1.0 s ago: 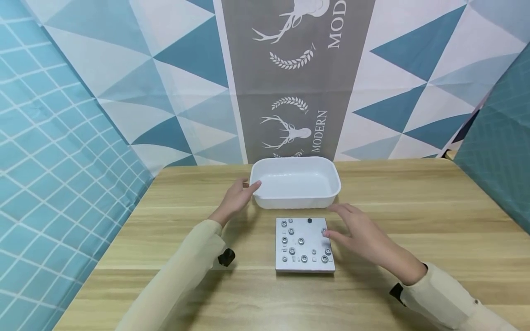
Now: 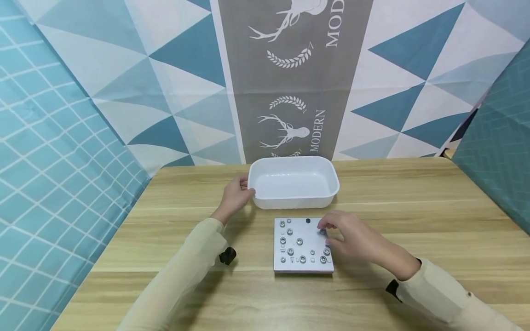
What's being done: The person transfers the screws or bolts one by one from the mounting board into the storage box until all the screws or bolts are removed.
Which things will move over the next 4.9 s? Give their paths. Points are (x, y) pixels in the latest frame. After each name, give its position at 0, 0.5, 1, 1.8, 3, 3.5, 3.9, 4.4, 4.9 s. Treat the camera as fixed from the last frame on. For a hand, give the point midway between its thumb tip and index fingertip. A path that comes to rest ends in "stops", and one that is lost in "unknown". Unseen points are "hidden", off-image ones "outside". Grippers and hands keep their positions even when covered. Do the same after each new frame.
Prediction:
right hand: (320, 237) (316, 241) (313, 255) (320, 266) stops

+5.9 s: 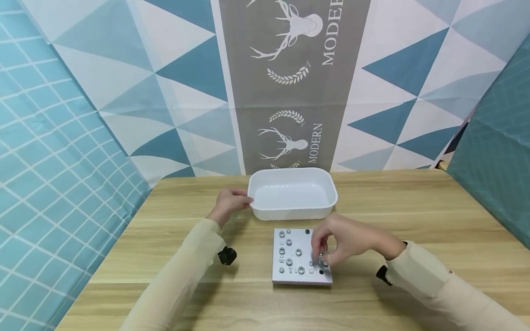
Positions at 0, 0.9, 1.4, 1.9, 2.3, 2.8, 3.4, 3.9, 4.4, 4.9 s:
short silver bolt: (320, 260) (315, 217) (307, 196) (303, 189) (297, 185) (291, 181) (288, 181) (290, 188) stops
right hand: (318, 260) (311, 217) (304, 196) (298, 189) (291, 183) (286, 179) (283, 179) (287, 182) (290, 190) (293, 203)

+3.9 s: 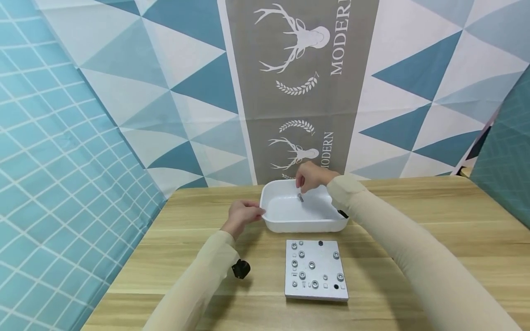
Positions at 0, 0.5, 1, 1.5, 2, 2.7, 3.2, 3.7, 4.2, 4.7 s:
right hand: (298, 190) (301, 199) (304, 212) (306, 229) (315, 248) (314, 247) (315, 248) (315, 246) (314, 247) (317, 241)

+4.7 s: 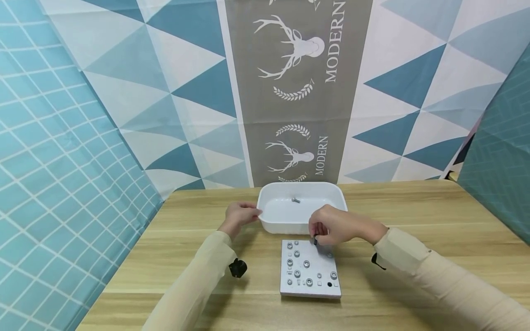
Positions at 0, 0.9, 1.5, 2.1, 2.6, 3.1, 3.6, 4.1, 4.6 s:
small black bolt: (316, 242) (310, 222) (307, 212) (300, 201) (297, 197) (300, 195) (301, 195) (300, 198) (299, 205)
right hand: (312, 240) (307, 221) (303, 209) (295, 198) (293, 193) (296, 192) (297, 191) (297, 193) (302, 192)

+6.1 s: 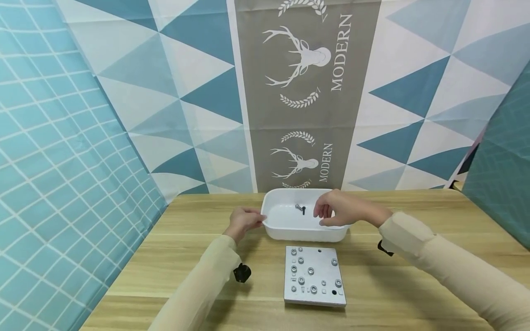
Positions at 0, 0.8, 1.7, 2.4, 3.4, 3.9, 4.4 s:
right hand: (315, 222) (308, 250) (307, 274) (307, 279) (306, 276) (307, 272) (308, 270)

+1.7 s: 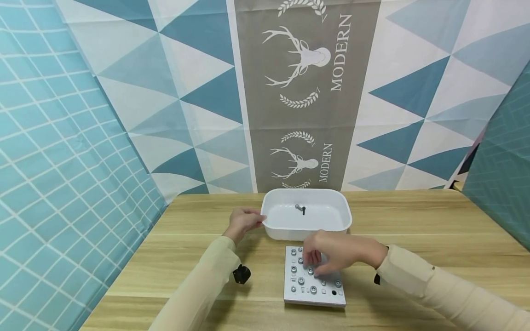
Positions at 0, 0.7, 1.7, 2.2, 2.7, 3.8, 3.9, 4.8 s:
long silver bolt: (311, 271) (311, 272) (311, 271) (311, 269) (310, 269) (309, 246) (310, 242) (308, 219)
right hand: (306, 274) (306, 279) (306, 276) (307, 273) (308, 271) (304, 246) (305, 243) (304, 218)

